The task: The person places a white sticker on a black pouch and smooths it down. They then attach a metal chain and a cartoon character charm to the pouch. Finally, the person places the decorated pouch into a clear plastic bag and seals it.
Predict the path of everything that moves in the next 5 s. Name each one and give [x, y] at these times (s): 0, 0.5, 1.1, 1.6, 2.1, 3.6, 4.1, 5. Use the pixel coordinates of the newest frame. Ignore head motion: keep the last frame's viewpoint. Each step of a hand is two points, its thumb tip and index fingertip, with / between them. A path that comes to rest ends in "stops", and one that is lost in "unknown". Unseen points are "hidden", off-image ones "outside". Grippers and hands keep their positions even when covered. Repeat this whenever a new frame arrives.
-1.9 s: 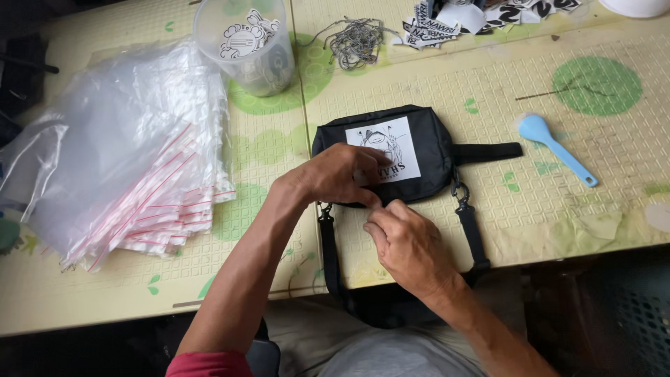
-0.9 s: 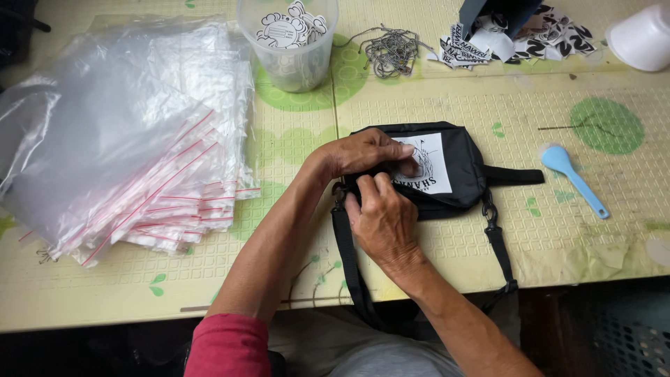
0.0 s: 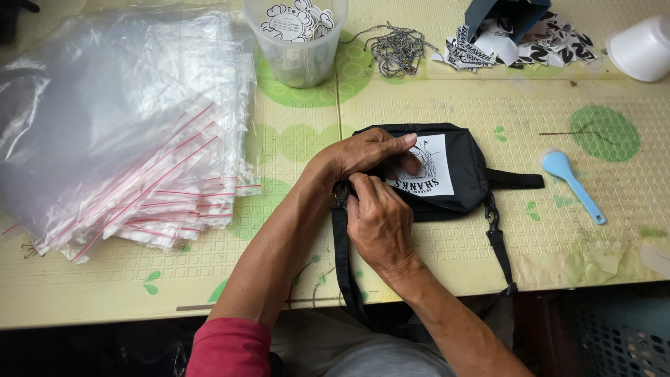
black pouch with white label and strap: [417, 172] [418, 172] [416, 172] [417, 170] [412, 171] [414, 170] [416, 169] [432, 157]
left hand: [419, 140]/[416, 171] [417, 137]/[415, 170] [416, 135]/[415, 168] [411, 133]/[414, 165] [406, 137]/[409, 170] [412, 138]/[414, 168] [421, 146]/[417, 171] [443, 183]/[434, 181]
right hand: [352, 197]/[349, 179] [358, 193]/[357, 180] [353, 192]/[359, 179] [364, 196]/[361, 192] [361, 198]/[358, 186] [366, 203]/[374, 212] [406, 225]/[413, 235] [467, 207]/[474, 198]

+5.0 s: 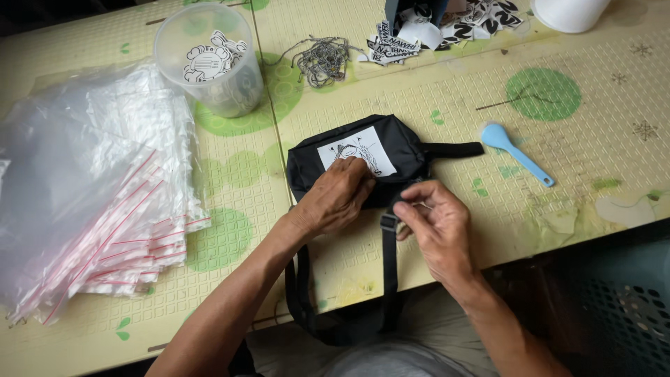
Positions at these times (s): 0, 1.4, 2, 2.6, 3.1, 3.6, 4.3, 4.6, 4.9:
left hand: [374, 184]/[366, 184] [382, 190]/[372, 167] [387, 189]/[374, 165] [381, 186]/[372, 171] [378, 187]/[369, 172] [395, 193]/[371, 176] [383, 181]/[377, 168] [377, 190]/[384, 172] [385, 188]/[385, 166]
right hand: [398, 203]/[405, 193] [410, 184]/[411, 153] [415, 175]/[416, 148] [405, 182]/[423, 156] [390, 200]/[425, 140] [415, 179]/[426, 138] [397, 187]/[401, 188] [414, 178]/[425, 164] [415, 169]/[422, 134]

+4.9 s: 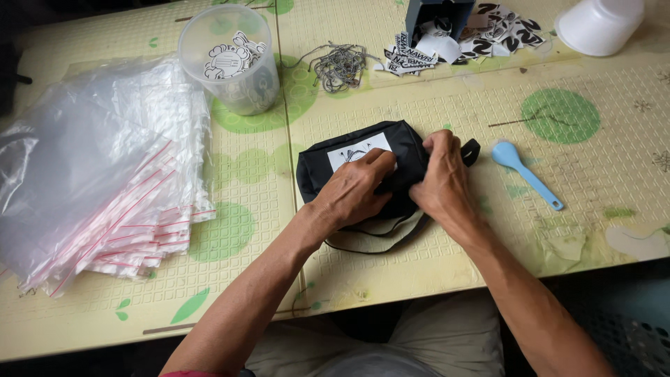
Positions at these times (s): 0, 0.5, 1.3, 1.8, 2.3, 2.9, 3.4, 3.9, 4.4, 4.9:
left hand: [388, 195]/[389, 173] [389, 191]/[391, 169] [389, 190]/[392, 172] [385, 189]/[390, 171] [392, 187]/[400, 181] [390, 192]/[395, 169] [392, 194]/[394, 175] [388, 193]/[391, 173] [387, 189]/[390, 173] [389, 191]/[393, 167]
right hand: [419, 178]/[429, 144] [414, 202]/[425, 196] [416, 190]/[416, 190] [399, 204]/[404, 207] [435, 166]/[443, 148] [425, 190]/[451, 162] [417, 187]/[420, 190] [431, 181]/[421, 143] [414, 188]/[431, 150] [428, 179]/[433, 151]

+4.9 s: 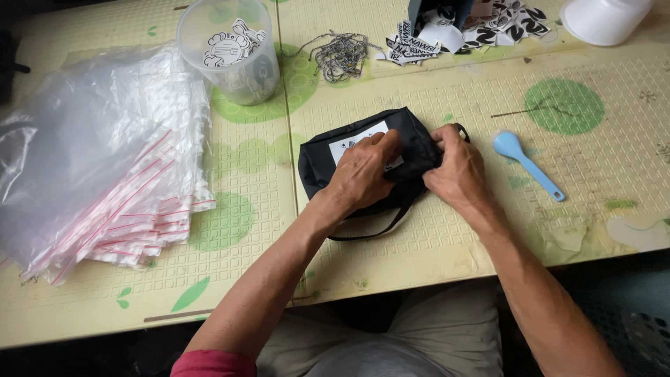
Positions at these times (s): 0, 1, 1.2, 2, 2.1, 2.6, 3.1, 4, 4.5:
left hand: [390, 180]/[394, 155] [393, 178]/[403, 160] [393, 176]/[402, 160] [380, 195]/[374, 184] [373, 200]/[367, 198] [371, 213]/[357, 212] [360, 228]/[354, 221] [355, 231]/[350, 212] [355, 242]/[339, 215]
right hand: [430, 167]/[435, 139] [408, 178]/[435, 157] [398, 176]/[435, 152] [431, 177]/[447, 149] [431, 177]/[446, 148] [426, 179]/[442, 151] [429, 183]/[446, 174] [400, 227]/[394, 203] [388, 214]/[392, 214]

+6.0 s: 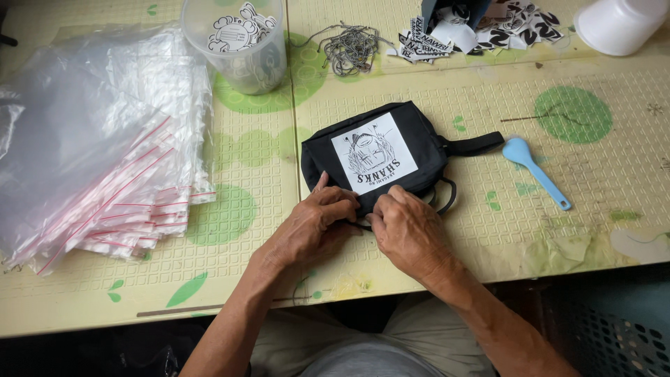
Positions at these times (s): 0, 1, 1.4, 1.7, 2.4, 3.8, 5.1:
left hand: [353, 228]/[357, 222] [410, 208]/[399, 189] [411, 198]/[404, 190] [403, 192]/[401, 191] [406, 182]/[403, 184] [402, 188]/[403, 188] [387, 201]/[392, 194]
right hand: [373, 218]/[380, 219] [422, 204]/[428, 207] [419, 198]/[429, 197] [422, 197]/[425, 189] [431, 205]/[417, 192] [433, 187]/[429, 191] [404, 200]/[415, 206]

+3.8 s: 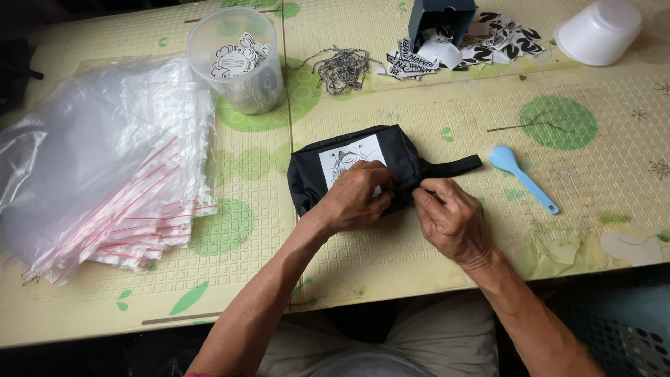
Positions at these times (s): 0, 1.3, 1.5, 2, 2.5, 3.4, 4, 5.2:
left hand: [390, 196]/[392, 196] [377, 209]/[383, 202] [380, 216]/[383, 205] [375, 215]/[377, 206] [381, 210]/[375, 208] [384, 222]/[375, 218] [349, 221]/[338, 202] [320, 207]/[316, 185]
right hand: [418, 194]/[415, 197] [393, 207]/[403, 212] [397, 206]/[399, 206] [398, 211]/[400, 203] [390, 209]/[400, 206] [420, 207]/[426, 215] [393, 201]/[389, 193] [386, 216]/[382, 189]

